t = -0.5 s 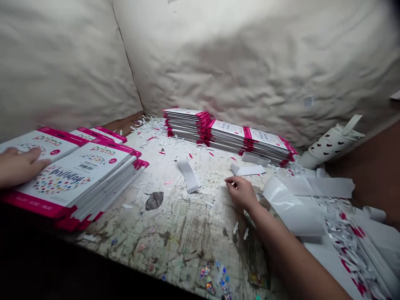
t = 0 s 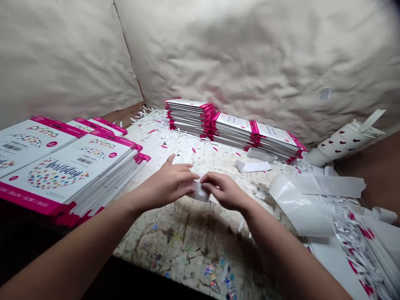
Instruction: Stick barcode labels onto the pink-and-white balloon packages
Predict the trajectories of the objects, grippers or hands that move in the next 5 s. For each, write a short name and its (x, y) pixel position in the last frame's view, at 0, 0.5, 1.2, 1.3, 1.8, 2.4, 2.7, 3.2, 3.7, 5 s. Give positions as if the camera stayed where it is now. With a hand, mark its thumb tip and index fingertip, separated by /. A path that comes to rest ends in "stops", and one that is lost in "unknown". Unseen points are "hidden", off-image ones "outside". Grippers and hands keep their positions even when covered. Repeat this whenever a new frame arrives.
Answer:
white paper band strip: (198, 188) (226, 205) (239, 192) (239, 176) (244, 199) (243, 211) (241, 217) (238, 217) (235, 214) (246, 181)
white paper band strip: (198, 188) (213, 218) (234, 191) (227, 173) (214, 193) (210, 195) (209, 196) (205, 191) (202, 190) (242, 180)
left hand: (194, 186)/(200, 180) (217, 196)/(220, 191) (223, 205)/(231, 201) (229, 206)/(235, 196) (245, 208)/(242, 204) (234, 206)/(237, 215) (232, 202)/(236, 218) (236, 211)/(234, 217) (235, 210)/(231, 217) (210, 179)/(202, 183)
right hand: (205, 185)/(202, 186) (247, 198)/(237, 194) (244, 190)/(242, 195) (245, 191)/(245, 197) (244, 212)/(236, 190) (243, 215)/(236, 208) (242, 218)/(235, 212) (241, 224)/(233, 216) (233, 229)/(230, 219) (289, 185)/(288, 172)

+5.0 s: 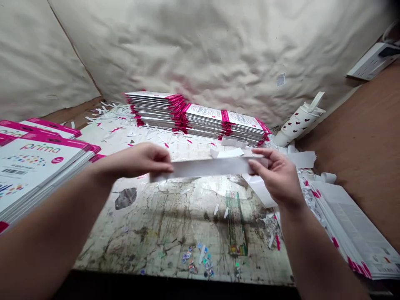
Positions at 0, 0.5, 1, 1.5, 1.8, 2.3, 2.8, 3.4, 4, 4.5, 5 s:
bundle of pink-and-white balloon packages: (244, 121) (244, 121) (240, 115) (242, 112) (218, 200) (267, 231) (252, 214) (305, 207) (221, 219) (207, 194) (204, 211)
white paper band strip: (209, 167) (190, 208) (176, 195) (187, 202) (188, 208) (190, 227) (190, 227) (204, 205) hidden hidden (233, 200)
white paper band strip: (209, 167) (191, 174) stops
left hand: (175, 172)/(169, 177) (162, 193)/(158, 183) (200, 225)/(211, 206) (199, 225)/(207, 198) (196, 169)/(212, 175) (245, 250)/(228, 188) (239, 220)/(231, 214) (224, 231)/(212, 201) unknown
right hand: (247, 165)/(248, 154) (239, 170)/(239, 162) (244, 125)/(242, 118) (253, 116)/(248, 112) (251, 201)/(236, 198) (304, 247)/(285, 207) (260, 235)/(261, 204) (314, 209)/(310, 194) (227, 197)/(214, 193) (217, 191)/(220, 180) (210, 200)/(209, 192)

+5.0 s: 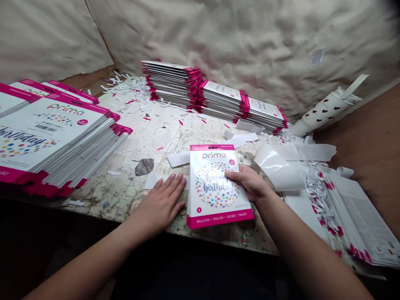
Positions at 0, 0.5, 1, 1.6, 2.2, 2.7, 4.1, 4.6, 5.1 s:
bundle of pink-and-white balloon packages: (217, 186) (208, 188) stops
white paper band strip: (156, 181) (156, 181) (156, 181) (156, 181) (156, 181) (173, 188) (204, 166) (210, 174) (210, 174)
long white strip of barcode labels on glossy backing: (288, 175) (288, 175) (310, 154) (300, 156) (289, 154) stops
small barcode label: hidden hidden hidden (307, 162) (287, 160) (256, 149) (214, 161) (218, 164) (221, 167)
left hand: (182, 203)/(184, 182) (185, 181)/(194, 166) (320, 157)/(308, 156) (319, 154)/(309, 153) (252, 141)/(243, 140) (168, 180)/(159, 182) (211, 178)/(207, 179) (215, 176)/(214, 181) (209, 197)/(210, 181)
right hand: (225, 176)/(223, 169) (292, 180)/(295, 164) (327, 159)/(328, 148) (322, 168)/(319, 165) (274, 185)/(285, 158) (254, 179)/(261, 155) (216, 194)/(215, 165) (219, 198)/(219, 169) (220, 199)/(223, 171)

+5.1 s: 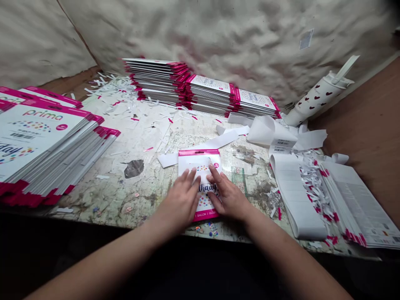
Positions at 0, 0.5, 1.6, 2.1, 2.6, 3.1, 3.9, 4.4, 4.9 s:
bundle of pink-and-white balloon packages: (200, 185) (200, 185) (205, 181) (230, 184) (222, 176) (226, 189) (231, 147) outside (38, 134)
white paper band strip: (201, 171) (197, 172) (203, 171) (211, 174) (219, 176) (228, 179) (229, 145) outside (15, 131)
white paper band strip: (203, 146) (203, 146) (203, 146) (203, 146) (203, 146) (203, 146) (203, 146) (203, 146) (190, 152)
small barcode label: (211, 163) (207, 173) (212, 172) (218, 174) (224, 176) (232, 178) (228, 149) (123, 141) (16, 132)
left hand: (200, 193)/(202, 177) (209, 204)/(206, 182) (196, 183)/(186, 164) (191, 156)/(209, 157) (194, 150)/(201, 140) (213, 176)/(219, 165) (211, 189)/(198, 145) outside unknown
right hand: (212, 194)/(211, 166) (210, 171)/(217, 171) (220, 186)/(225, 166) (288, 182)/(256, 162) (271, 165)/(258, 152) (237, 159)/(229, 153) (239, 152)/(245, 139) (202, 167)/(204, 150) (216, 144)/(209, 136)

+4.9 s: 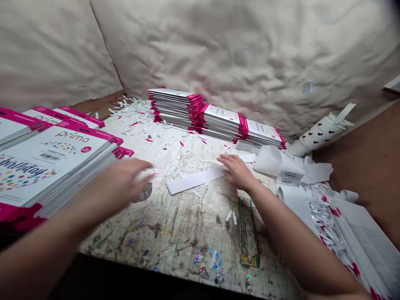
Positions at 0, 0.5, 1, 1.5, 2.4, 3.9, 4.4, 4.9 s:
bundle of pink-and-white balloon packages: (221, 114) (221, 114) (221, 114) (218, 110) (210, 211) (214, 203) stops
white paper band strip: (200, 178) (207, 195) (241, 194) stops
long white strip of barcode labels on glossy backing: (289, 175) (289, 175) (289, 175) (289, 175) (289, 175) (289, 175) (289, 175) (298, 172)
small barcode label: hidden hidden hidden hidden hidden hidden (293, 174) (301, 179)
right hand: (226, 172)/(220, 162) (237, 197)/(238, 196) (234, 173)/(239, 169) (222, 119)/(222, 113) (245, 210)/(232, 202) (219, 197)/(220, 190) (303, 172)/(310, 172) (315, 181)/(319, 168)

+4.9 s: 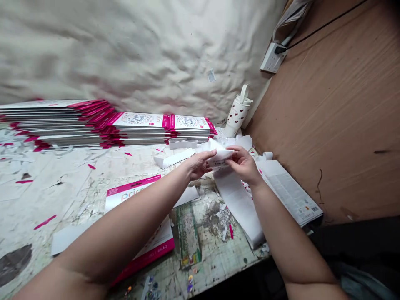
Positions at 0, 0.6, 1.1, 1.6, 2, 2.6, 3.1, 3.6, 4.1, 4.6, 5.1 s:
white paper band strip: (186, 196) (186, 196) (186, 196) (101, 234) (98, 238) (136, 200) (145, 213) (143, 206) (137, 207) (134, 214) (133, 218)
long white strip of barcode labels on glossy backing: (220, 157) (223, 156) (224, 154) (209, 169) stops
small barcode label: (219, 163) (221, 161) (225, 167) (176, 172) (180, 170) (123, 181) (135, 189) (140, 199) (137, 204) (142, 210) (141, 212)
left hand: (218, 150)/(219, 155) (218, 150)/(222, 149) (211, 141)/(215, 147) (78, 250)/(90, 226) (71, 251)/(56, 257) (125, 224)/(120, 225) (138, 220)/(133, 220) (144, 213)/(141, 220) (143, 240)/(137, 216) (149, 245)/(148, 220) (152, 253)/(154, 227)
right hand: (226, 161)/(228, 148) (230, 161)/(230, 157) (230, 173)/(228, 172) (184, 205)/(178, 172) (190, 198)/(186, 170) (146, 213)/(133, 182) (153, 227)/(137, 197) (160, 230)/(142, 202) (159, 231)/(137, 210) (143, 209)/(154, 204) (141, 221)/(142, 206)

